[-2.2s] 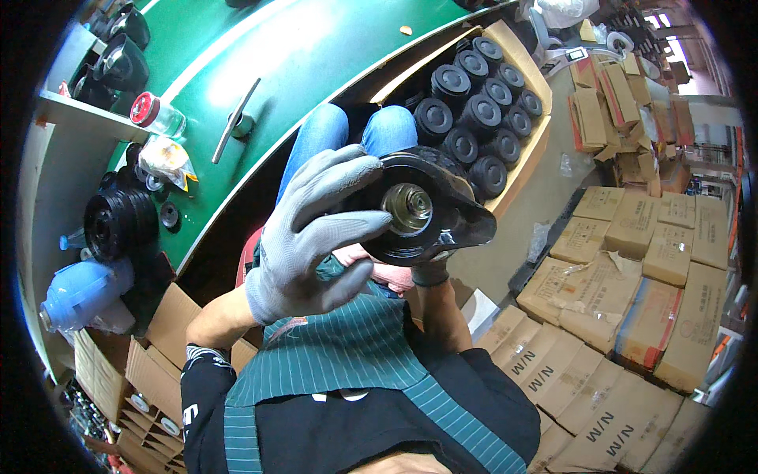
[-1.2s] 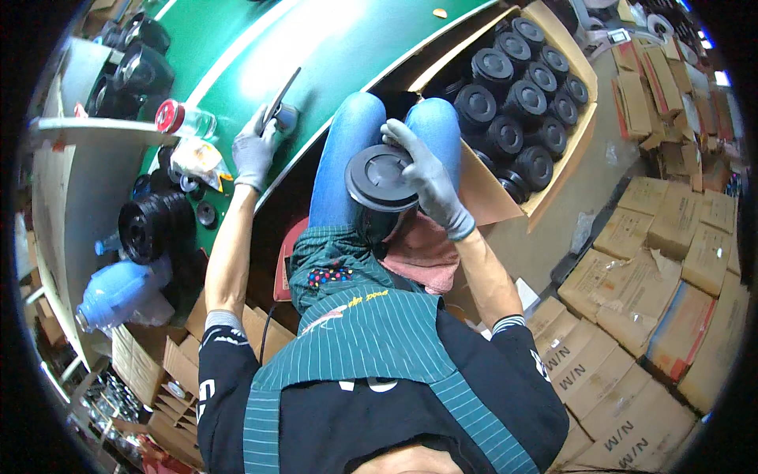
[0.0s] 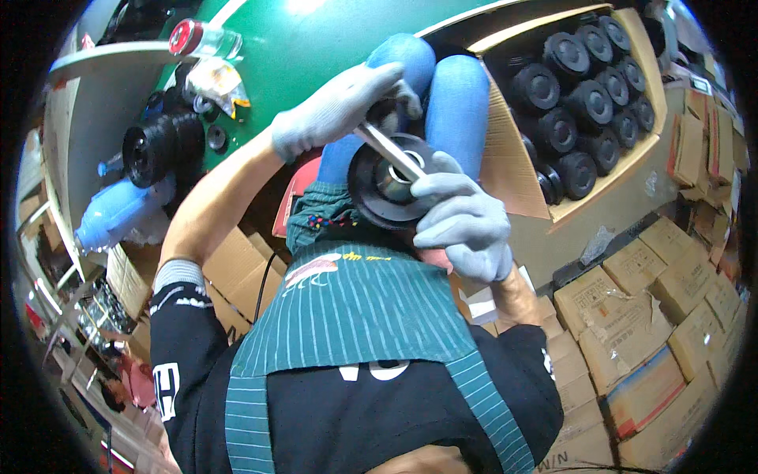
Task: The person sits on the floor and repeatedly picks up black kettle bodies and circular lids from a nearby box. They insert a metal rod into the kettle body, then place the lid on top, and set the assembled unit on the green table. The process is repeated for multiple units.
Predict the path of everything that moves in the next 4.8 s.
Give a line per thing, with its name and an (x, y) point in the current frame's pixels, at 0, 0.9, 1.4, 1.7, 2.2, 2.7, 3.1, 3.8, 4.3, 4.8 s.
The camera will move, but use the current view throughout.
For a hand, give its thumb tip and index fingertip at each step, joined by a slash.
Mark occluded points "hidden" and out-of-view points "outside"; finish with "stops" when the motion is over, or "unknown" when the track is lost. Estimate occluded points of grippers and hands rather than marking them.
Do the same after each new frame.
black kettle body: (391, 184) (391, 184) (393, 209) (406, 210) (438, 49) outside outside outside stops
metal T-handle wrench: (391, 154) (412, 147) (301, 47) (311, 46) (312, 58) stops
left hand: (402, 63)/(412, 115) (491, 96)/(493, 113) (289, 58)/(274, 42) (303, 63)/(287, 44) (330, 108)/(290, 63) outside unknown
right hand: (453, 245)/(430, 231) (360, 275)/(361, 244) (384, 261)/(410, 199) (396, 264)/(430, 211) (529, 60)/(487, 41) outside outside outside outside outside

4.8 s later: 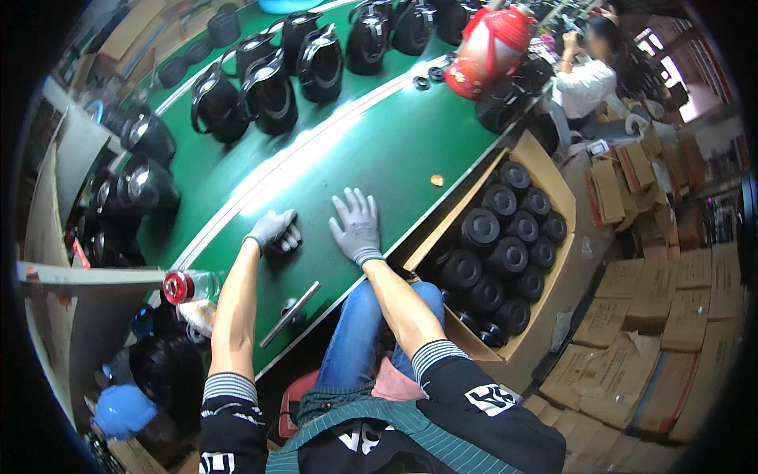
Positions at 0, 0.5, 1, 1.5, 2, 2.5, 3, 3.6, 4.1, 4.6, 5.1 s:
black kettle body: (148, 136) (148, 136) (148, 136) (160, 134) (125, 86) (339, 344) (426, 408) (408, 384) (308, 336) (351, 349) (371, 397)
black circular lid: hidden hidden hidden hidden hidden hidden (522, 325) (522, 325) (508, 309) (451, 381) (426, 407)
left hand: (296, 211)/(296, 237) (305, 218)/(306, 241) (189, 132)/(189, 133) (148, 122)/(148, 124) (109, 115)/(110, 97) (285, 341)/(292, 333) (337, 406)/(357, 407) (358, 364)/(372, 350) (275, 352)/(280, 341) (344, 380)/(346, 356) (348, 394)/(357, 370)
right hand: (332, 222)/(337, 197) (343, 222)/(345, 199) (345, 220)/(348, 197) (338, 226)/(342, 201) (327, 224)/(333, 199) (385, 361)/(390, 317) (430, 417)/(451, 396) (446, 391)/(438, 370) (491, 317)/(526, 302) (435, 417)/(465, 353) (417, 439)/(425, 389)

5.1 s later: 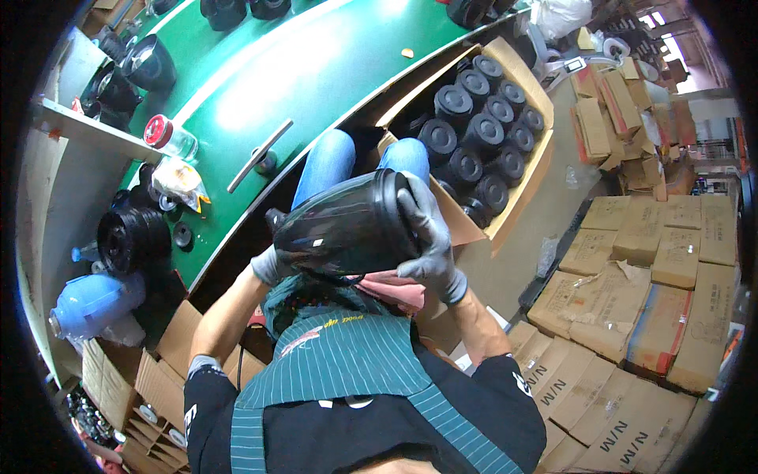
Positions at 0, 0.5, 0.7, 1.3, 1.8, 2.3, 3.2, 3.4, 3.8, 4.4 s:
black kettle body: (338, 228) (328, 213) (332, 219) (321, 239) (316, 239) (334, 238) (404, 221) (395, 240) (388, 239) (369, 238)
black circular lid: (397, 217) (403, 197) (402, 204) (399, 239) (385, 236) (403, 224) hidden hidden hidden hidden
left hand: (317, 244)/(327, 218) (296, 222)/(291, 190) (288, 214)/(291, 187) (292, 232)/(296, 200) (287, 233)/(288, 208) (292, 230)/(299, 192) (360, 256)/(352, 187) (383, 304)/(377, 258) (394, 275)/(370, 231) (328, 227)/(315, 229)
right hand: (391, 270)/(395, 195) (412, 235)/(404, 161) (409, 205)/(396, 179) (398, 210)/(380, 186) (382, 263)/(388, 174) (414, 205)/(385, 191) (376, 258)/(408, 205) (395, 252)/(413, 211) (396, 247)/(396, 219) (396, 244)/(389, 219)

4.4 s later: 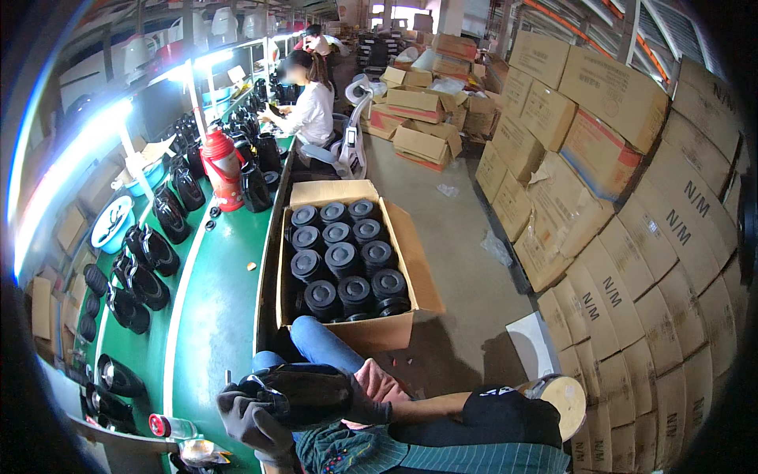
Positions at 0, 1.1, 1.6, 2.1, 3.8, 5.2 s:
metal T-handle wrench: (227, 382) (252, 371) (293, 370) (274, 381) (312, 384) (281, 373)
black kettle body: (296, 395) (308, 405) (312, 399) stops
left hand: (259, 404)/(267, 412) (267, 399)/(253, 387) (321, 384)/(285, 371) (249, 373)/(267, 374) (333, 312)/(358, 334) (304, 387)/(283, 403)
right hand: (343, 382)/(330, 373) (307, 363)/(292, 352) (285, 356)/(268, 358) (302, 360)/(307, 379) (355, 451)/(353, 439) (268, 339)/(263, 354)

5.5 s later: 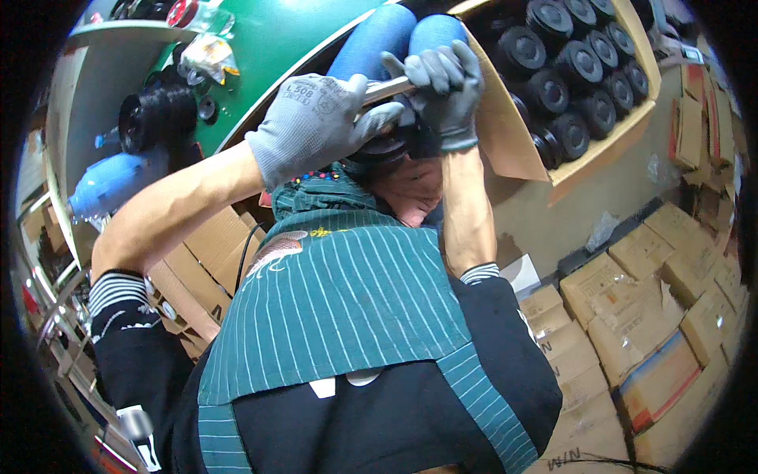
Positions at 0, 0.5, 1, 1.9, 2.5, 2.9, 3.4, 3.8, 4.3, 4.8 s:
metal T-handle wrench: (381, 91) (380, 107) (274, 6) (265, 15) (261, 20) stops
black kettle body: (381, 140) (381, 140) (368, 117) outside outside hidden hidden hidden outside outside
black circular lid: (381, 140) (381, 140) (372, 101) outside hidden hidden hidden hidden hidden hidden
pink towel: (411, 190) (411, 190) (411, 190) (411, 190) (411, 190) (421, 168) (444, 175) (437, 145) stops
left hand: (385, 114)/(351, 100) (379, 100)/(377, 72) (289, 27)/(285, 7) outside outside (418, 113)/(437, 81) (404, 124)/(416, 110) (414, 108)/(428, 85) outside outside
right hand: (456, 42)/(461, 84) (439, 158)/(432, 187) (371, 159)/(405, 82) outside (503, 91)/(493, 75) (490, 178)/(521, 165) (481, 193)/(501, 180) (520, 174)/(543, 170) (435, 129)/(443, 105) (432, 131)/(439, 107)

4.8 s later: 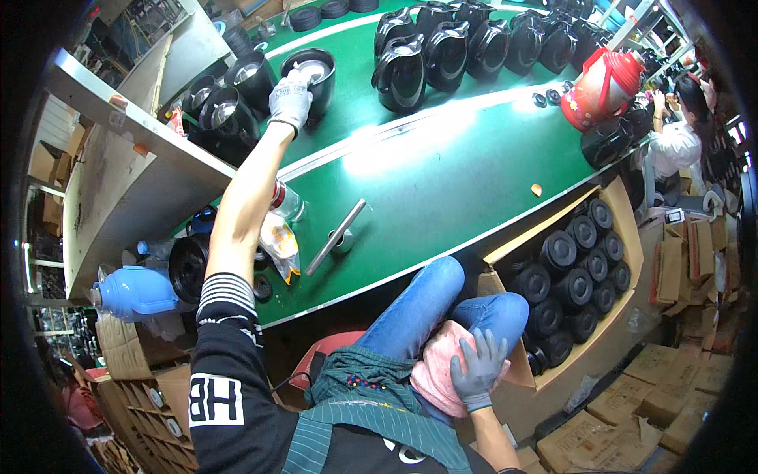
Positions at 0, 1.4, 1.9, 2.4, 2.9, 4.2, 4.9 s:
black kettle body: (310, 83) (412, 330) (384, 293) (413, 333) (413, 356) (400, 376) (411, 376)
black circular lid: hidden (566, 391) (556, 341) (492, 379) (473, 397) (462, 409) (474, 424)
left hand: (306, 94)/(311, 76) (375, 313)/(382, 294) (366, 311)/(374, 297) (388, 310)/(401, 305) (379, 336)/(393, 320) (373, 354)/(385, 331) (366, 343)/(380, 323)
right hand: (454, 360)/(462, 342) (443, 416)/(457, 384) (545, 336)/(574, 336) (452, 390)/(497, 335) (448, 416)/(489, 351) (464, 420)/(488, 372) (460, 446)/(492, 386)

